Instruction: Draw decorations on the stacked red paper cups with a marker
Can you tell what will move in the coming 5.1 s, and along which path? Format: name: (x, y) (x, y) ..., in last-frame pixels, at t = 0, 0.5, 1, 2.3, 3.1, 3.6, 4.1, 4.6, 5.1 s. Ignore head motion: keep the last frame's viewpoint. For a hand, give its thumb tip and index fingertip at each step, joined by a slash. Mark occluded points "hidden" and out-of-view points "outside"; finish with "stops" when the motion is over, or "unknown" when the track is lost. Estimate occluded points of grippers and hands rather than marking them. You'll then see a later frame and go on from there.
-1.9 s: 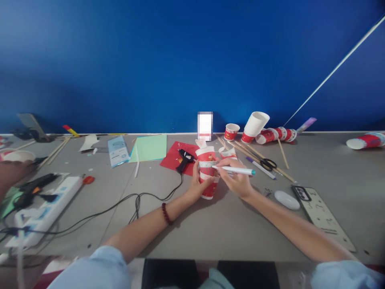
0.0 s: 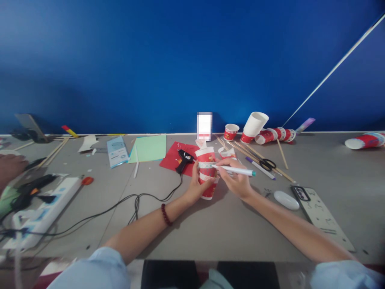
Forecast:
left hand: (216, 177)/(202, 157) (216, 177)/(201, 157) (216, 177)/(202, 157) (217, 180)/(204, 160) (212, 176)/(206, 164) stops

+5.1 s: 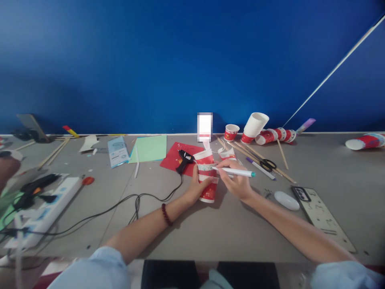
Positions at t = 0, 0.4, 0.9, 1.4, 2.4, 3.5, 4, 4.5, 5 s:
stacked red paper cups: (206, 176) (206, 176) (207, 176) (206, 176) (206, 176) (203, 166) (205, 168) stops
white marker with teal end: (235, 171) (236, 171) (234, 172) (235, 171) (236, 171) (235, 160) (231, 166) (230, 181) (228, 184)
left hand: (215, 177)/(206, 165) (214, 177)/(206, 166) (213, 176)/(206, 165) (214, 177)/(206, 166) (214, 177)/(206, 165) (210, 165)/(202, 160) (206, 165)/(204, 162) (205, 166)/(202, 163) (208, 168)/(203, 163)
right hand: (221, 168)/(218, 169) (221, 168)/(218, 169) (219, 170)/(217, 171) (221, 167)/(218, 169) (221, 168)/(218, 170) (221, 156)/(220, 154) (219, 160)/(218, 159) (219, 173)/(219, 169) (216, 176)/(215, 173)

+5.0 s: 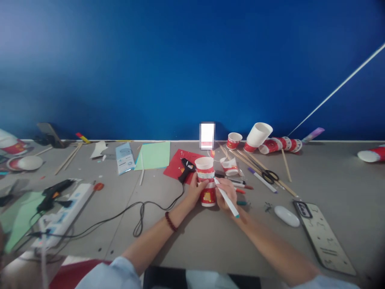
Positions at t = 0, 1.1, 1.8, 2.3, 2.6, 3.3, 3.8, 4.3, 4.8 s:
white marker with teal end: (227, 198) (225, 191) (228, 197) (231, 182) (229, 184) (228, 184) (231, 183) stops
right hand: (216, 189)/(215, 187) (214, 182)/(213, 180) (217, 186)/(215, 185) (218, 175)/(218, 177) (217, 178)/(216, 179) (217, 178)/(215, 179) (218, 178)/(218, 179) (220, 176)/(219, 177) (220, 176)/(220, 177)

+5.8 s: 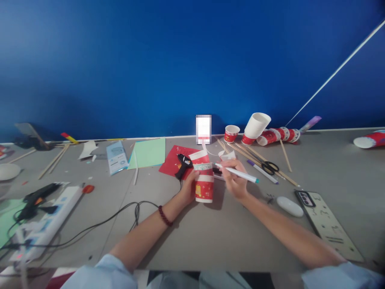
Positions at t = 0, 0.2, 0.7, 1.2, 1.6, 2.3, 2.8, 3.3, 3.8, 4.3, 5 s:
white marker with teal end: (239, 173) (238, 173) (229, 180) (229, 180) (230, 180) (233, 178) (235, 178) (237, 177) (237, 177) (233, 177) (234, 176)
left hand: (200, 171)/(208, 169) (199, 170)/(209, 171) (206, 175)/(208, 169) (207, 176)/(208, 168) (207, 177)/(208, 168) (204, 175)/(211, 169) (200, 175)/(211, 173) (199, 174)/(209, 173) (200, 171)/(210, 170) (204, 174)/(212, 174) (204, 174)/(212, 172)
right hand: (223, 167)/(223, 167) (223, 168)/(222, 168) (215, 175)/(215, 177) (215, 174)/(214, 176) (216, 174)/(215, 175) (218, 173)/(218, 174) stops

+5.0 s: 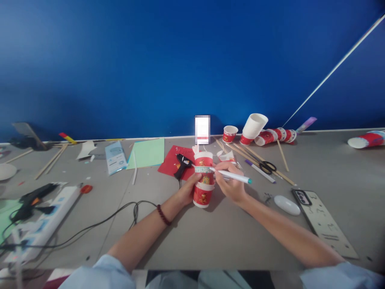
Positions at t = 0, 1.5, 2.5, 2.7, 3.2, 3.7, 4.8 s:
left hand: (203, 173)/(211, 172) (194, 168)/(209, 171) (201, 173)/(209, 171) (202, 174)/(209, 170) (201, 173)/(209, 171) (197, 172)/(206, 171) (199, 169)/(207, 170)

